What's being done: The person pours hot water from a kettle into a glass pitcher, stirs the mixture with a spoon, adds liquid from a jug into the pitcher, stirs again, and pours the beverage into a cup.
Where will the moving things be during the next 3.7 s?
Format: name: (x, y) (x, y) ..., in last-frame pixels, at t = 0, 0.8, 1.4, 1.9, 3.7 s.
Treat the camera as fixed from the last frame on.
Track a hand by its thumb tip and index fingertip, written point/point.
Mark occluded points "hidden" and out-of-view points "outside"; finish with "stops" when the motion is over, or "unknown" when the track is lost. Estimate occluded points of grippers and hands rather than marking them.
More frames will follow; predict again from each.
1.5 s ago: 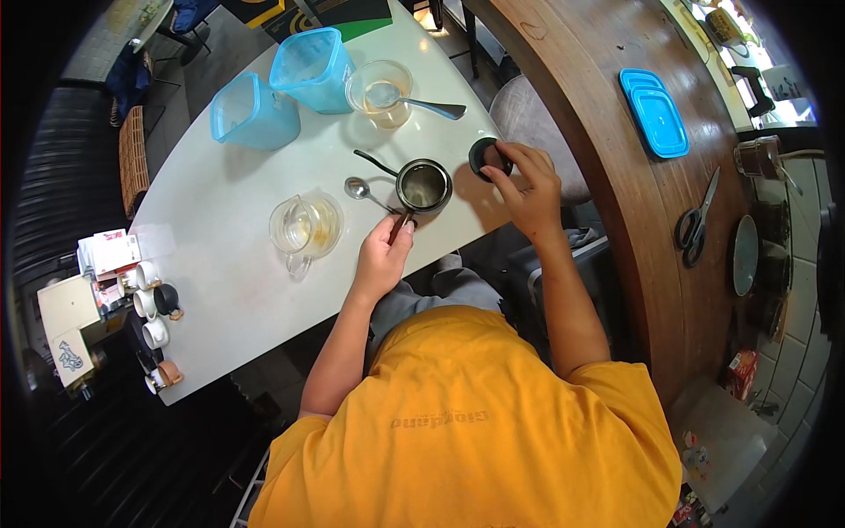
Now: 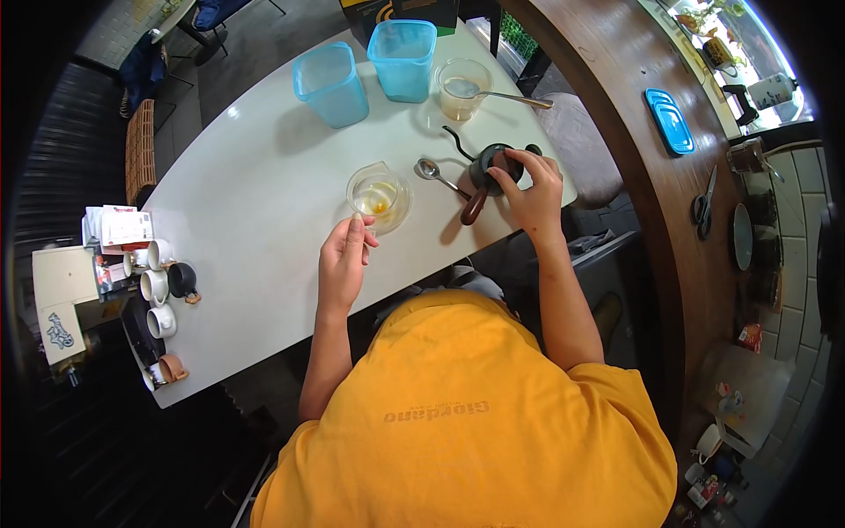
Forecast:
black kettle lid with wooden knob: (502, 164) (491, 162) (499, 162) (474, 154) (459, 158)
small glass pitcher with handle: (378, 197) (380, 198) (381, 197) (396, 209) (407, 218)
left hand: (356, 219)/(375, 223) (370, 228)/(377, 239) (363, 223)/(370, 244) (371, 237)/(377, 260) (381, 244)/(384, 261)
right hand: (498, 173)/(510, 156) (481, 192)/(466, 203) (511, 192)/(498, 209) (512, 192)/(504, 217) (504, 196)/(501, 221)

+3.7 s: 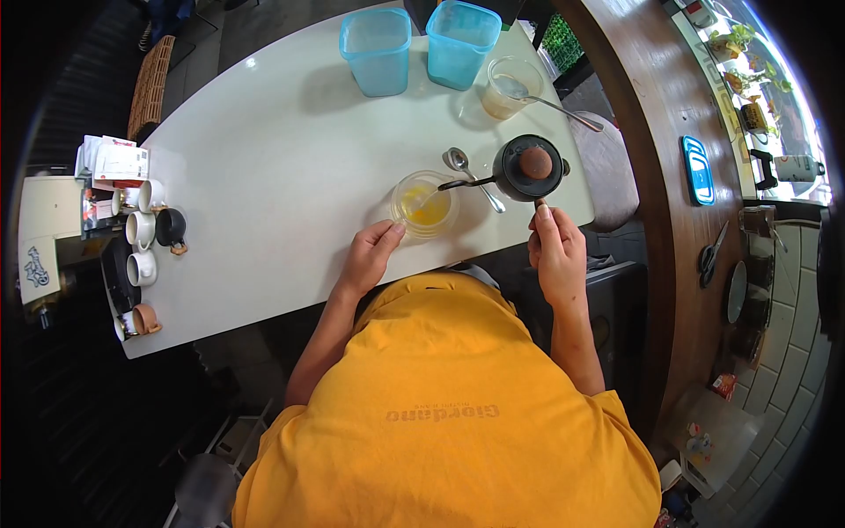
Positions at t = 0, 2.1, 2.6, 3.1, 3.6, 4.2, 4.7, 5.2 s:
black gooseneck kettle: (527, 169) (537, 174) (536, 172) (537, 172) (540, 174) (542, 175) (545, 178) (548, 179)
black kettle lid with wooden knob: (533, 165) (544, 169) (544, 167) (545, 168) (547, 170) (549, 172) (552, 175) (558, 175)
small glass pitcher with handle: (424, 205) (424, 206) (438, 200) (427, 197) (431, 198) (448, 202) stops
left hand: (399, 228)/(398, 246) (398, 229)/(400, 244) (415, 224)/(412, 246) (405, 223)/(410, 239) (407, 223)/(413, 237) (422, 225)/(422, 242) (422, 223)/(427, 238) (417, 225)/(411, 246)
right hand: (543, 208)/(532, 231) (553, 213)/(541, 235) (555, 212)/(541, 231) (553, 212)/(540, 233) (556, 214)/(543, 235) (557, 216)/(544, 236) (559, 219)/(547, 239) (563, 219)/(549, 237)

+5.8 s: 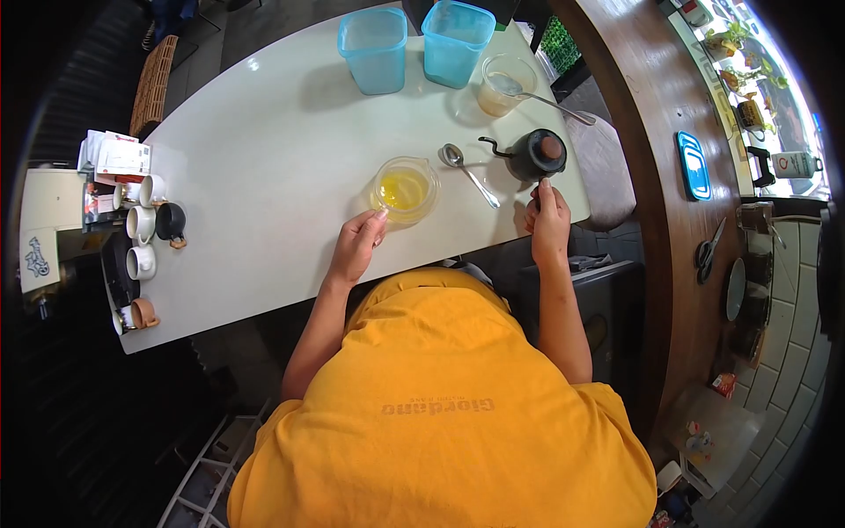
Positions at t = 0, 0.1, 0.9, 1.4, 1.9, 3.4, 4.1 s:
small metal spoon: (469, 173) (469, 173) (469, 173) (462, 168) (473, 150) (394, 170) (390, 181)
left hand: (380, 213)/(377, 238) (377, 213)/(376, 238) (379, 212)/(376, 233) (363, 231)/(363, 210) (360, 221)/(363, 212) (376, 213)/(383, 222) (375, 212)/(384, 223)
right hand: (546, 181)/(535, 198) (545, 178)/(533, 196) (491, 201)/(505, 187) (476, 195)/(488, 193) (522, 171)/(513, 165) (403, 172)/(403, 165) (400, 183)/(402, 178)

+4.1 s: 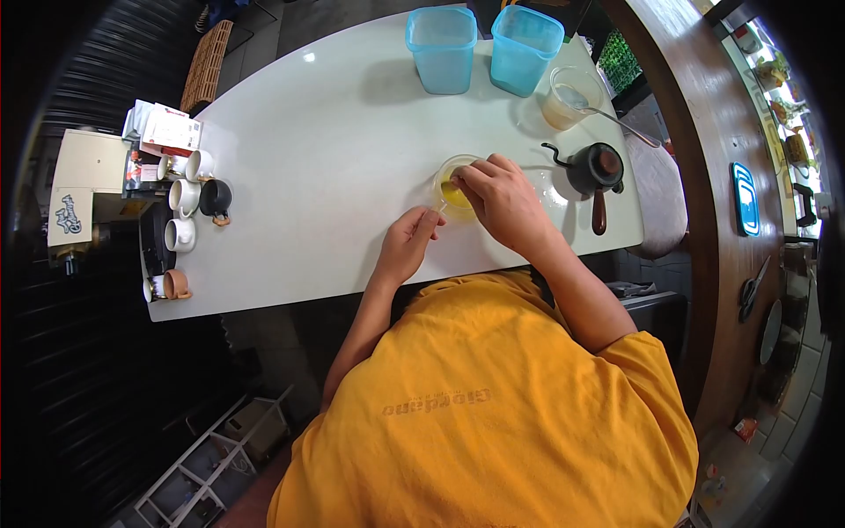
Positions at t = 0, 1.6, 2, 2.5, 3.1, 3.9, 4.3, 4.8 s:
right hand: (464, 185)/(467, 181) (463, 183)/(464, 177) (471, 179)/(471, 175) (473, 180)/(470, 174) (470, 182)/(469, 177) (482, 154)/(476, 144) (472, 152)/(463, 140) (654, 134)/(674, 147)

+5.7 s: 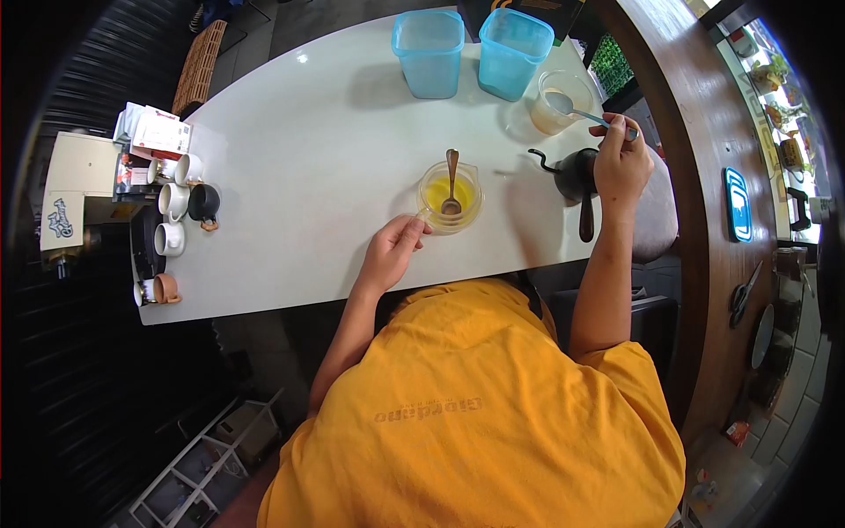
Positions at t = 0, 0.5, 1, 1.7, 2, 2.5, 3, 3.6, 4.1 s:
large long-handled metal spoon: (590, 116) (603, 118) (586, 145) (596, 164) (612, 117) (590, 107) (611, 114) (552, 169) (566, 156)
right hand: (619, 118)/(608, 118) (642, 128)/(625, 124) (652, 164)/(626, 154) (661, 204)/(642, 184) (646, 123)/(632, 121) (616, 105)/(610, 107) (652, 121)/(637, 120) (619, 174)/(593, 169) (639, 196)/(617, 183)

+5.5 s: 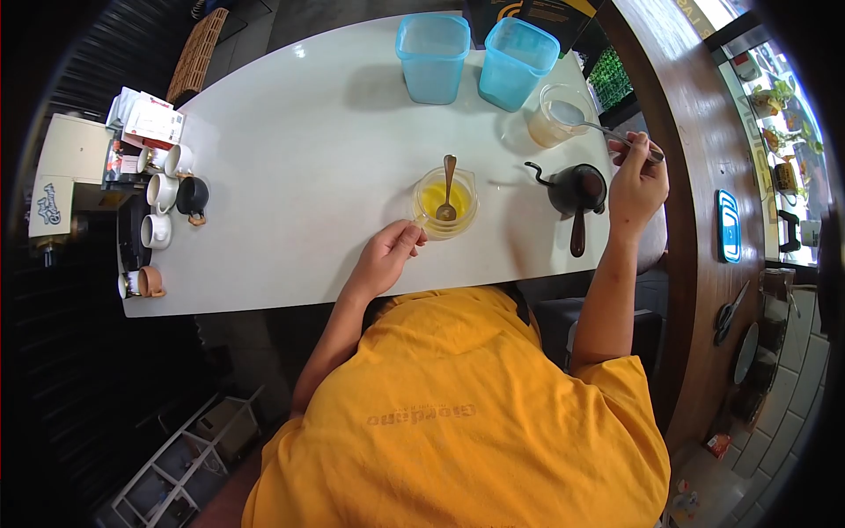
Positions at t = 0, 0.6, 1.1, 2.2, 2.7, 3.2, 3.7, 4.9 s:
black gooseneck kettle: (577, 190) (577, 190) (577, 190) (577, 190) (571, 190) (559, 197) (547, 183) (536, 163)
black kettle lid with wooden knob: (589, 186) (589, 186) (589, 186) (589, 186) (587, 186) (580, 192) (569, 180) (553, 157)
large long-handled metal spoon: (606, 132) (563, 167) (581, 166) (592, 142) stops
left hand: (415, 227)/(423, 242) (417, 228)/(422, 242) (416, 228)/(422, 242) (369, 333)/(364, 328) (279, 526)/(276, 499) outside outside outside
right hand: (641, 136)/(629, 137) (634, 177)/(609, 171) (646, 204)/(624, 189) (613, 185)/(623, 182) (581, 219)/(565, 226) (578, 233)/(562, 238) (572, 234)/(552, 237) (566, 209)/(549, 213)

